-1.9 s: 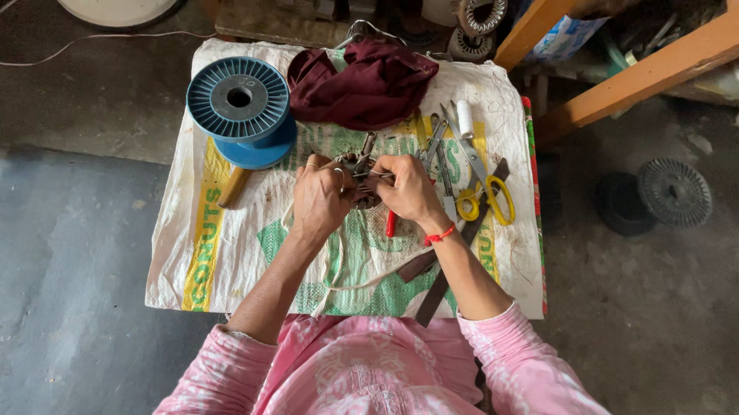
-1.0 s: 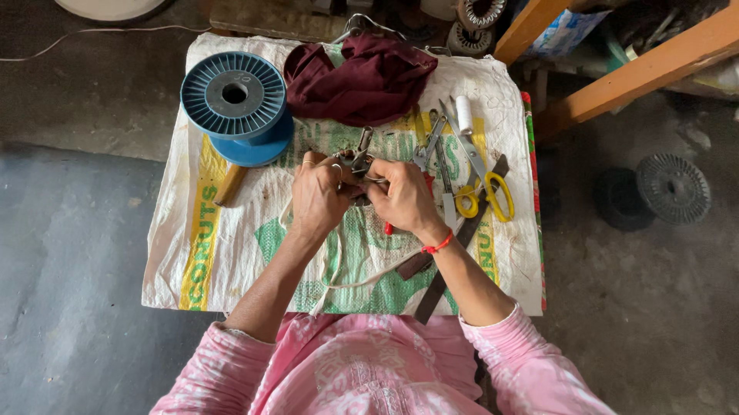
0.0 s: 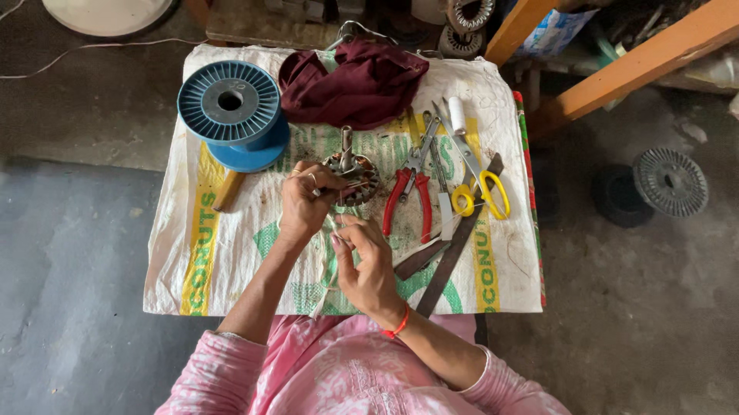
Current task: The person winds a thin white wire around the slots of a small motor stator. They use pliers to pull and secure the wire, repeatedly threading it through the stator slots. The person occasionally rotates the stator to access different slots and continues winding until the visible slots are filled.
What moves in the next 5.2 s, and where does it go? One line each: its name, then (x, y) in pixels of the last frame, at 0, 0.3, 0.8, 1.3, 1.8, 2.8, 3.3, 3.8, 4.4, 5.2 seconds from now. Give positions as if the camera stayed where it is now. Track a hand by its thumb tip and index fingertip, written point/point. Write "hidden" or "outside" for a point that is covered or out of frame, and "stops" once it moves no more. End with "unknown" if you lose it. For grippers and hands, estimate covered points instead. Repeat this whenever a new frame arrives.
thin white wire: (336, 221) (340, 218) (365, 182) (360, 185) (357, 189) (353, 185) (430, 231) (432, 231) (427, 224) (424, 204)
right hand: (336, 237)/(339, 236) (333, 263)/(343, 263) (376, 181)/(373, 177) (367, 189)/(366, 182) (362, 198)/(363, 189) (361, 192)/(358, 183) (457, 161)/(456, 154) (471, 195)/(483, 201) (462, 197)/(462, 209) (435, 208)/(448, 222)

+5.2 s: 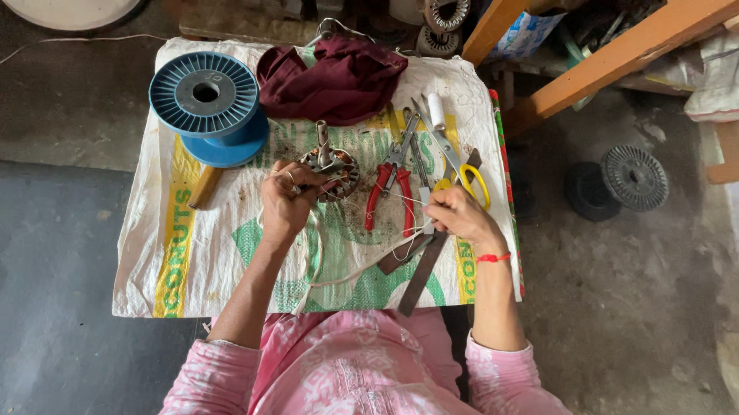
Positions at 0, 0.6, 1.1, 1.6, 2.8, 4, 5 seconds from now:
thin white wire: (410, 201) (383, 192) (374, 195) (362, 210) (348, 207) (342, 200) (343, 203)
right hand: (420, 205)/(433, 219) (397, 186)/(400, 179) (387, 192)/(392, 191) (371, 216)/(378, 215) (356, 206)/(362, 205) (350, 200)/(353, 192) (351, 208)/(354, 206)

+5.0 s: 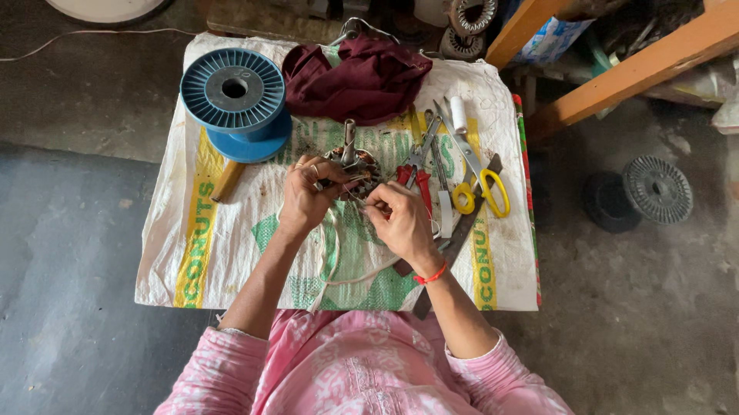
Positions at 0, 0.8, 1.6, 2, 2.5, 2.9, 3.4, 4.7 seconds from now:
thin white wire: (359, 202) (361, 200) (356, 197) (359, 197) (358, 193) (353, 172) (385, 161) (369, 174)
right hand: (367, 207)/(371, 205) (372, 202)/(372, 199) (360, 199)/(371, 176) (356, 166)/(357, 161) (353, 160)/(359, 160) (350, 147)/(356, 148) (469, 90)/(468, 102) (387, 164)/(393, 169)

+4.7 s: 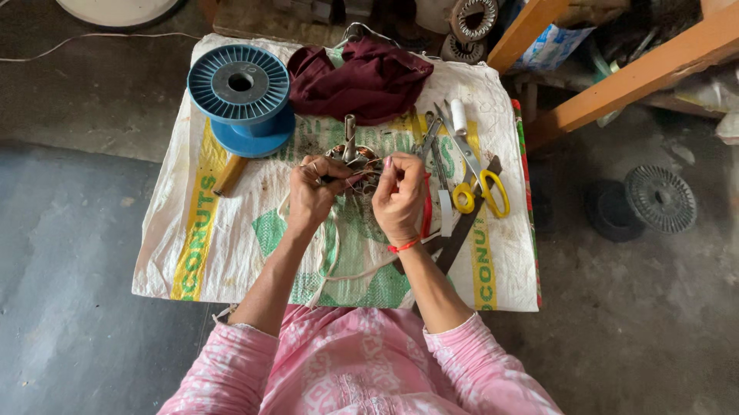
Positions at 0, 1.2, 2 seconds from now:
thin white wire: (372, 172) (386, 205) (386, 203)
right hand: (389, 162)/(395, 167) (457, 157)/(452, 157) (397, 174)/(400, 178)

